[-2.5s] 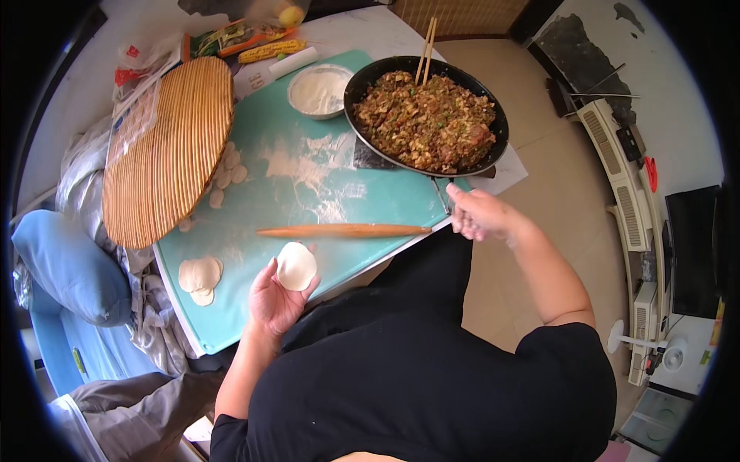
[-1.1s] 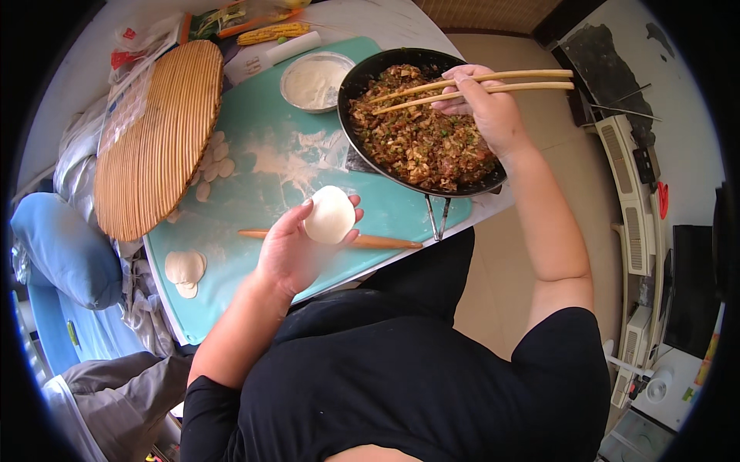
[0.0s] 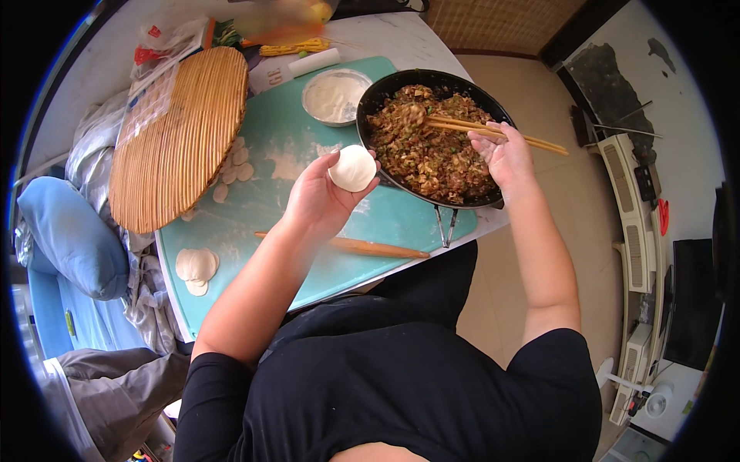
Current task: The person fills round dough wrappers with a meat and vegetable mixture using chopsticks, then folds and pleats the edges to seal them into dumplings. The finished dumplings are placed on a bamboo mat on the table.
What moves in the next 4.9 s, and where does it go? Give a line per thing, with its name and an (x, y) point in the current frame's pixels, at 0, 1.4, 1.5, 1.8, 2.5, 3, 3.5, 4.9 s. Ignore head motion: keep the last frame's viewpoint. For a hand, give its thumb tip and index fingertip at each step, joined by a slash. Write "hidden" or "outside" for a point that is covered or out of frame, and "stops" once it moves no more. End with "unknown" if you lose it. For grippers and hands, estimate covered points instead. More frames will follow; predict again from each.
wooden chopsticks: (495, 132) (530, 149) (527, 149) (502, 165) (512, 183) (485, 191) (475, 191) (455, 207)
round dough wrapper: (353, 169) (381, 179) (383, 176) (403, 162) (383, 192) (384, 210) (373, 215) (352, 227)
left hand: (333, 152)/(360, 148) (364, 161)/(390, 159) (366, 158)/(391, 157) (379, 137)/(409, 138) (366, 179)/(390, 171) (341, 179)/(395, 181) (329, 189)/(383, 185) (305, 203)/(363, 198)
right hand: (504, 122)/(489, 124) (544, 142)/(530, 143) (544, 142)/(531, 143) (523, 150)/(505, 153) (559, 161)/(535, 161) (529, 158)/(507, 166) (525, 157)/(502, 164) (503, 161)/(479, 175)

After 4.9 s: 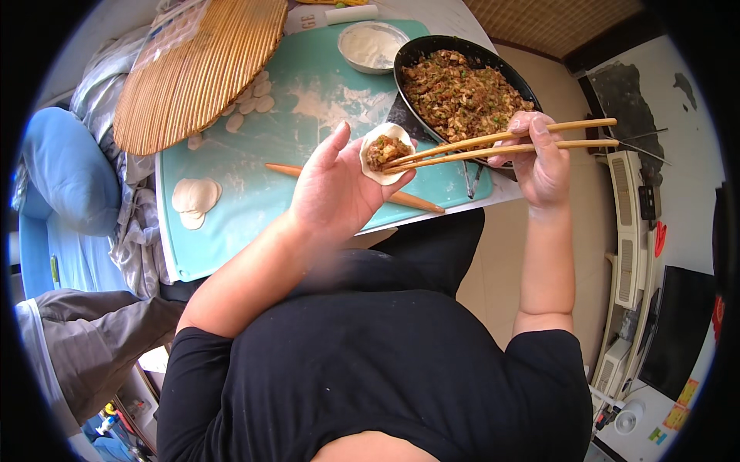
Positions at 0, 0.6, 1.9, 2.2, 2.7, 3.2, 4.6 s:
wooden chopsticks: (499, 144) (507, 126) (507, 194) stops
round dough wrapper: (387, 154) (373, 159) (321, 217) (324, 218) (311, 239) (309, 243) (307, 227)
left hand: (344, 119)/(402, 129) (334, 131)/(386, 134) (306, 195)/(337, 187) (315, 215)/(337, 193) (335, 253)/(336, 204) (339, 252)/(322, 186) (320, 246)/(312, 196)
right hand: (541, 119)/(518, 127) (551, 121)/(530, 120) (339, 236)/(334, 230) (332, 232)/(333, 227) (332, 238)/(327, 219) (334, 242)/(323, 227) (342, 234)/(349, 225)

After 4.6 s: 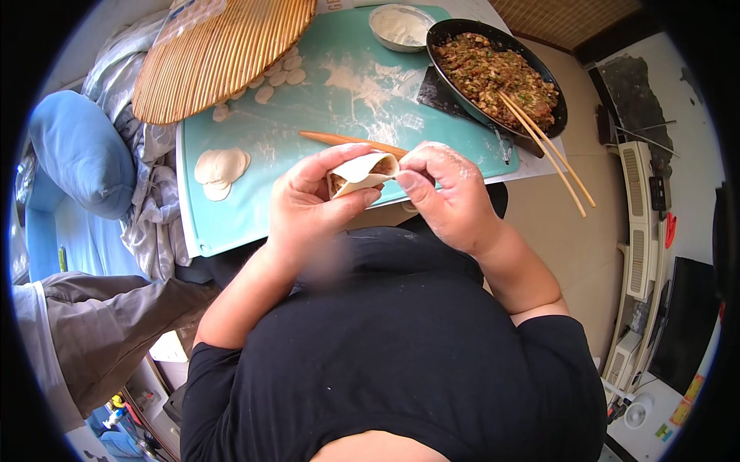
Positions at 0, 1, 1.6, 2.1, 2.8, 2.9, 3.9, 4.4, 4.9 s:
round dough wrapper: (362, 174) (359, 178) (355, 171) (354, 171) (357, 180) (357, 181) (359, 187) (369, 181) (377, 163)
left hand: (373, 196)/(366, 145) (372, 195)/(368, 148) (366, 185)/(358, 143) (374, 183)/(364, 145) (376, 194)/(367, 155) (376, 194)/(368, 156) (383, 199)/(380, 162) (381, 198)/(379, 161) (356, 170)/(349, 135)
right hand: (400, 179)/(405, 173) (399, 171)/(395, 160) (386, 178)/(389, 166) (384, 178)/(390, 158) (380, 183)/(372, 156) (381, 183)/(373, 159) (384, 185)/(376, 170) (392, 178)/(391, 121) (383, 181)/(363, 140)

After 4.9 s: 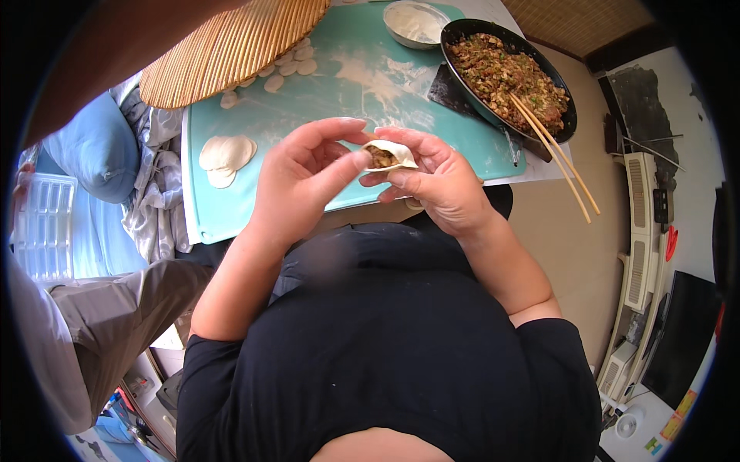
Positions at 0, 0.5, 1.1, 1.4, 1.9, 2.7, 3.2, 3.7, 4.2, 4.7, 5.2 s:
round dough wrapper: (388, 156) (386, 170) (394, 148) (395, 150) (396, 152) (387, 182) (391, 170) (391, 171) (391, 174) (394, 180) (392, 182)
left hand: (367, 162)/(361, 126) (371, 166)/(365, 153) (378, 169)/(370, 146) (375, 163)/(371, 146) (369, 169)/(367, 149) (361, 175)/(365, 163) (377, 185)/(376, 161) (370, 178)/(370, 168) (369, 181)/(369, 164) (375, 187)/(381, 169) (371, 189)/(373, 179)
right hand: (393, 175)/(374, 132) (381, 185)/(368, 146) (382, 164)/(388, 123) (380, 163)/(390, 122) (381, 169)/(384, 127) (381, 198)/(359, 174) (380, 186)/(366, 174) (374, 183)/(361, 169) (375, 189)/(362, 159) (378, 195)/(365, 162) (375, 197)/(358, 170)

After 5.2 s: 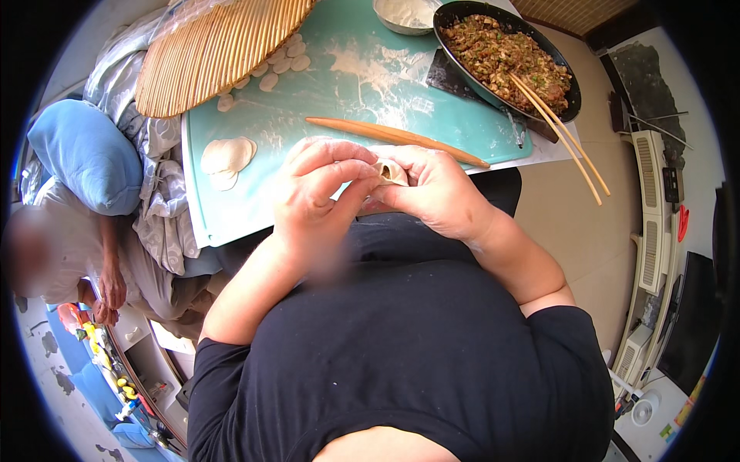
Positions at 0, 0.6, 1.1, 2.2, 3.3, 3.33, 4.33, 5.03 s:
round dough wrapper: (391, 173) (392, 181) (394, 183) (383, 176) (380, 179) (380, 179) (373, 177) (372, 188)
left hand: (370, 182)/(370, 172) (373, 187)/(381, 172) (379, 190)/(385, 169) (359, 178)/(365, 159) (363, 183)/(372, 163) (364, 183)/(372, 161) (346, 165)/(369, 138) (361, 189)/(373, 166)
right hand: (374, 190)/(355, 164) (377, 198)/(357, 178) (381, 201)/(362, 190) (372, 192)/(346, 167) (380, 187)/(353, 180) (383, 184)/(354, 177) (395, 122)/(337, 144) (397, 118)/(342, 167)

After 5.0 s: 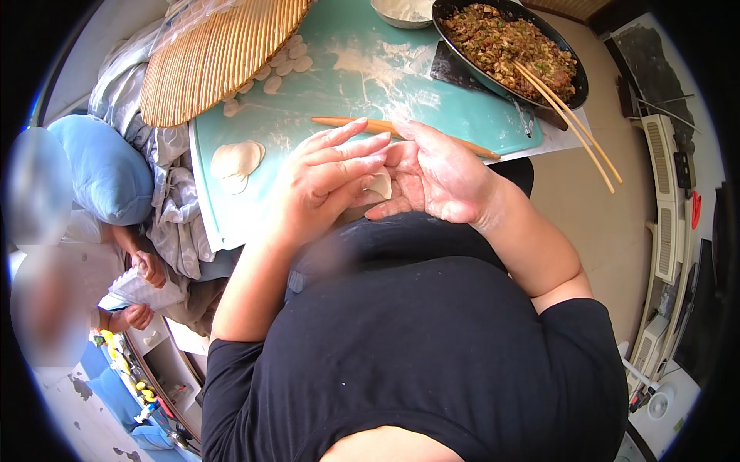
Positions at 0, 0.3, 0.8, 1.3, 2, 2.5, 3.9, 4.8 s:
wooden chopsticks: (569, 127) (569, 127) (569, 127) (569, 127) (569, 127) (569, 127) (612, 83) (565, 62)
round dough wrapper: (377, 186) (372, 194) (337, 188) (210, 142) (211, 139) (202, 142) stops
round dough wrapper: (239, 158) (239, 158) (239, 158) (239, 158) (239, 158) (247, 159) (405, 101) (436, 74)
left hand: (368, 187)/(378, 164) (375, 188)/(382, 170) (352, 199)/(346, 163) (221, 142)/(210, 132) (220, 141)/(210, 130) (245, 150)/(242, 149) (402, 104)/(400, 96) (422, 71)/(433, 69)
right hand: (400, 113)/(347, 166) (398, 110)/(343, 163) (372, 128)/(335, 179) (399, 124)/(379, 139) (415, 121)/(394, 134) (463, 117)/(440, 125) (613, 71)/(597, 69) (572, 52)/(556, 55)

